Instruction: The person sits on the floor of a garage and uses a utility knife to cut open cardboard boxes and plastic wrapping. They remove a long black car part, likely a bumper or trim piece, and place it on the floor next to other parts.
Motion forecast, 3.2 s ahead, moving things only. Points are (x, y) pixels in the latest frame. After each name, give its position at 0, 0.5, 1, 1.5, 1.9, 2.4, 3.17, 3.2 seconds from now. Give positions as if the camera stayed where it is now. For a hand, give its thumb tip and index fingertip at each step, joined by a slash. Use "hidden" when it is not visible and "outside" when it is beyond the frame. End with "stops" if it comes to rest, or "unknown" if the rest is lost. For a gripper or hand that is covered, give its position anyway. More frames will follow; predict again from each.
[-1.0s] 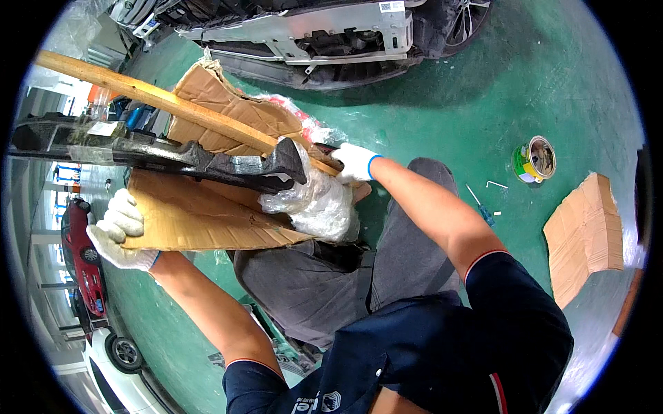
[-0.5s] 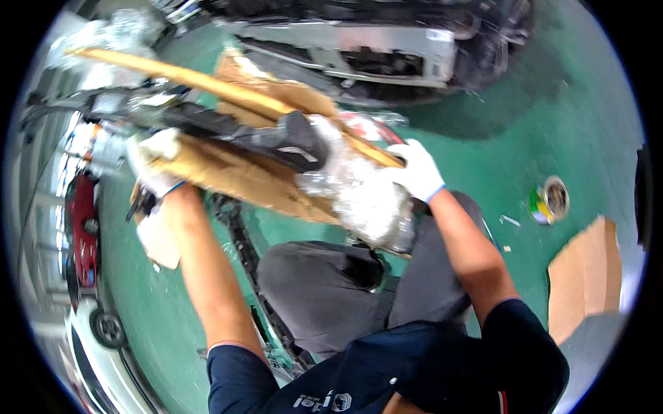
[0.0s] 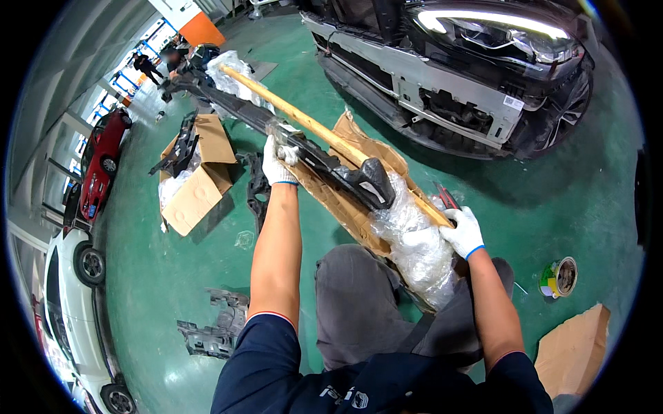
long black car part with wooden brace and bubble wrap: (334, 171) (363, 192) (373, 192) stops
brown cardboard wrapping sheet: (357, 214) (373, 231) (375, 228) (376, 235) (383, 240) (382, 241) (392, 249) (388, 251)
red and black utility knife: (448, 199) (443, 204) (450, 202) (452, 219) (460, 210) (452, 245) (433, 301) (435, 296)
left hand: (264, 137)/(274, 149) (318, 192)/(312, 189) (389, 256)/(385, 252) (388, 280)/(389, 270) (395, 270)/(392, 266) (393, 267)/(390, 265) (382, 278)/(397, 245) (384, 276)/(397, 245)
right hand: (441, 231)/(445, 215) (436, 232)/(439, 217) (447, 225)/(443, 216) (448, 247)/(452, 234) (463, 229)/(456, 223) (472, 261)/(463, 253) (447, 305)/(438, 299) (448, 300)/(440, 294)

